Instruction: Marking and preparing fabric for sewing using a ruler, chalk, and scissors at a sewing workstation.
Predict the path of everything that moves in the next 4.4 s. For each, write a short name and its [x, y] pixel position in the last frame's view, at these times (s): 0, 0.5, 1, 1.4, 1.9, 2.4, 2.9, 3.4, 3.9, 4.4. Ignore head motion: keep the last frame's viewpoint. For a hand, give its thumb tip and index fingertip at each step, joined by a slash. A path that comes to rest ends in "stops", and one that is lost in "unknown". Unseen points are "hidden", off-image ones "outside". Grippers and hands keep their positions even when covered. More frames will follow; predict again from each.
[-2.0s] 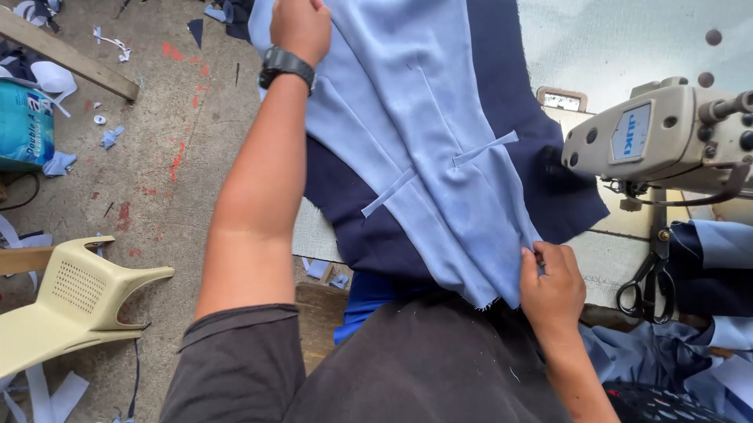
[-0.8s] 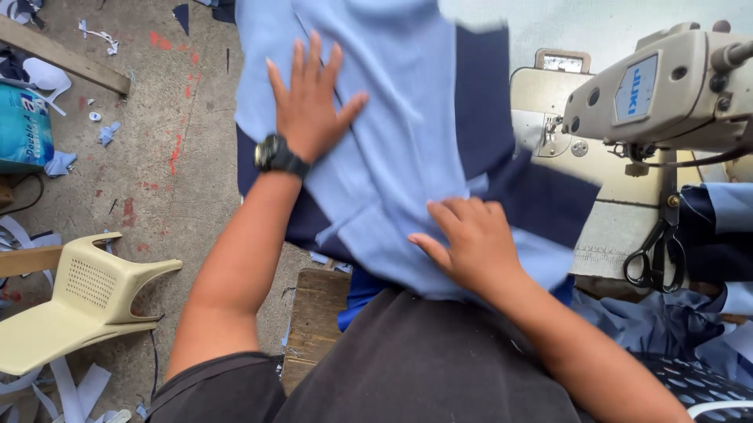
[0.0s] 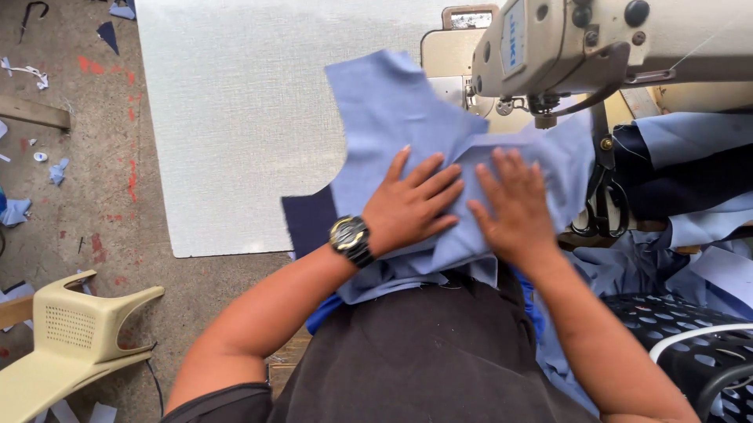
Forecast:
light blue and navy garment panel: [447, 217] [461, 201] [461, 200] [462, 199] [456, 200] [461, 189] [462, 161] [467, 163] stops
left hand: [459, 219]/[464, 182] [469, 223]/[471, 178] [469, 207]/[469, 179] [467, 210]/[469, 166] [463, 219]/[463, 173] [472, 171]/[465, 119] [468, 140]/[457, 79] [471, 149]/[463, 78] [448, 114]/[462, 80] [469, 138]/[463, 80]
right hand: [469, 202]/[480, 167] [485, 152]/[489, 142] [497, 118]/[506, 121] [483, 104]/[500, 94] [523, 96]/[534, 64] [474, 111]/[481, 93] [496, 114]/[502, 88] [441, 243]/[475, 221] [572, 225]/[562, 207] [562, 231]/[538, 216]

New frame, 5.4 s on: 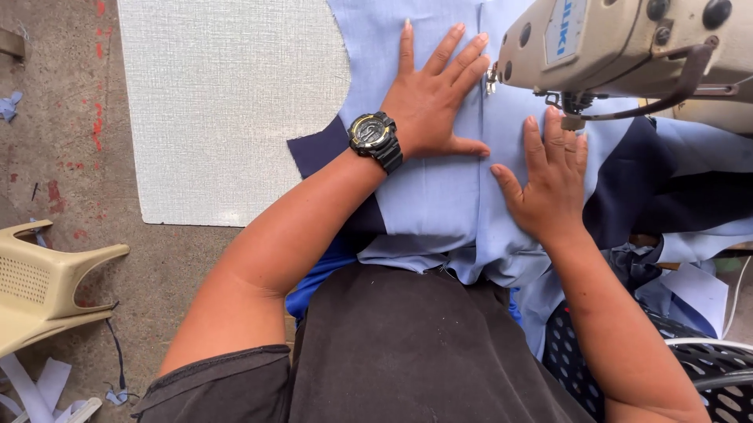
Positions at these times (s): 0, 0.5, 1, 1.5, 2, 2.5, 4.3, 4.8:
light blue and navy garment panel: [480, 147] [480, 145] [478, 149] [479, 150] [477, 148] [477, 149] [474, 125] [477, 106]
left hand: [489, 155]/[486, 60] [489, 154]/[487, 54] [488, 156]/[487, 54] [479, 115]/[488, 55] [474, 115]/[485, 54] [488, 128]/[487, 43] [487, 118]/[490, 51] [491, 131]/[493, 40]
right hand: [495, 168]/[529, 120] [495, 167]/[531, 119] [488, 159]/[498, 123] [484, 175]/[497, 179] [484, 178]/[495, 181] [478, 173]/[484, 172] [490, 161]/[491, 157] unknown

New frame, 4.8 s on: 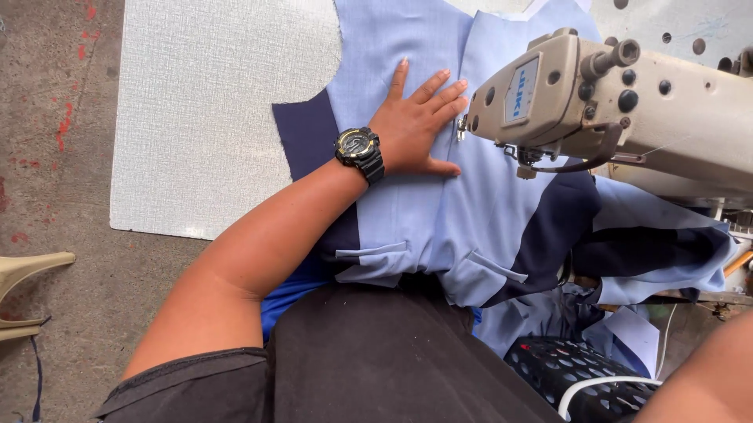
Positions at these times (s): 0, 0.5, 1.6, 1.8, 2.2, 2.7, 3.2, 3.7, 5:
light blue and navy garment panel: [449, 153] [449, 149] [450, 171] stops
left hand: [461, 176]/[466, 98] [458, 161]/[458, 85] [427, 250]/[439, 217] [430, 255]/[442, 218] [432, 260]/[443, 234] [436, 254]/[448, 230] [448, 229]/[442, 232] [448, 227]/[446, 233] [435, 233]/[437, 224]

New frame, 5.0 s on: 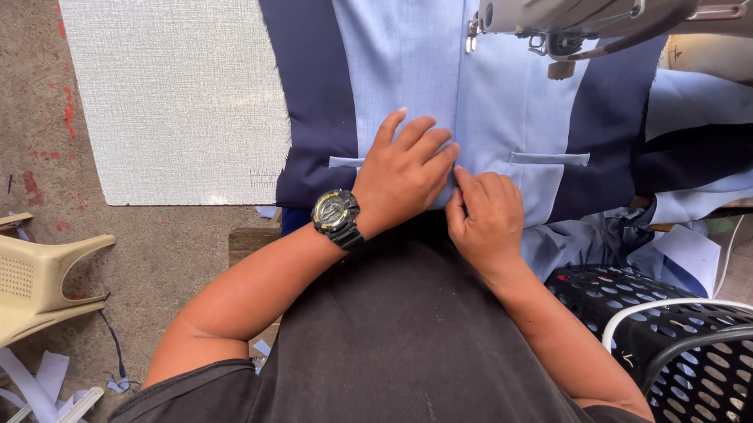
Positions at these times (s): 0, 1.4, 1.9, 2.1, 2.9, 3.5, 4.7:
light blue and navy garment panel: [461, 87] [465, 79] [468, 66] stops
left hand: [451, 163]/[452, 151] [455, 5]/[468, 1] unknown
right hand: [462, 186]/[460, 171] [459, 159]/[464, 140] [464, 112]/[469, 91] [461, 117]/[472, 90] [478, 155]/[502, 144] [472, 163]/[476, 156] [461, 133]/[463, 115]

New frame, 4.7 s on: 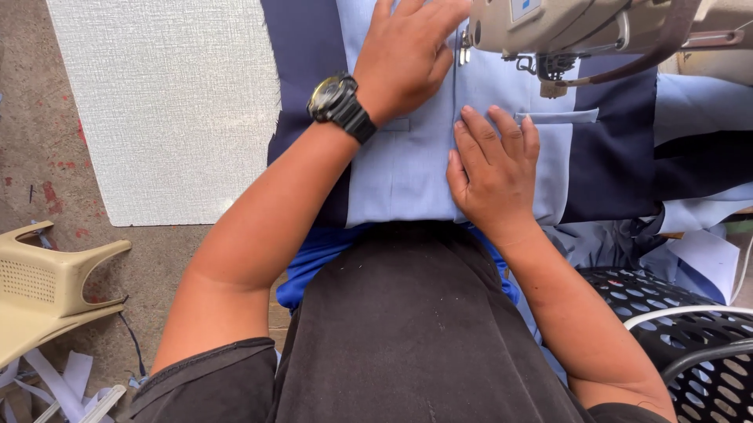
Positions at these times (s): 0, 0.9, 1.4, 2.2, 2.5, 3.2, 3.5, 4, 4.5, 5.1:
light blue and navy garment panel: [456, 85] [454, 71] [455, 59] [455, 85] [453, 87] [456, 89] [456, 90] [453, 88] [458, 89] [459, 92]
left hand: [436, 51]/[465, 25] [469, 95]/[464, 11] [468, 114]/[465, 6] [421, 164]/[376, 85] [421, 216]/[413, 148] [439, 255]/[449, 232] [449, 259]/[448, 234] [463, 207]/[464, 229] [466, 231]/[458, 235] [468, 241]/[462, 253]
right hand: [455, 149]/[457, 130] [460, 138]/[460, 112] unknown

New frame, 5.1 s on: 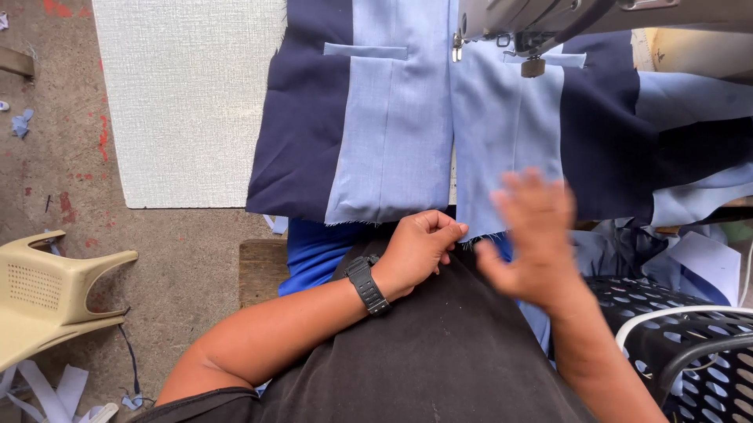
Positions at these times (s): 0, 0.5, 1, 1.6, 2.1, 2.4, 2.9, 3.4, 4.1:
light blue and navy garment panel: [453, 85] [452, 95] [454, 101] [461, 101] [462, 99] [457, 104] [448, 107] stops
left hand: [464, 226]/[458, 238] [422, 219]/[446, 184] [407, 223]/[419, 184] [391, 196]/[392, 185] [393, 189]/[380, 193] [454, 233]/[444, 237] [443, 236]/[439, 231] [448, 183]/[449, 167] [442, 192]/[446, 150]
right hand: [498, 228]/[511, 191] [490, 214]/[490, 189] [490, 212]/[489, 190] [503, 208]/[501, 186] [502, 209]/[500, 188] [474, 216]/[475, 194] [447, 218]/[442, 202] [454, 219]/[441, 204] [442, 180]/[446, 162]

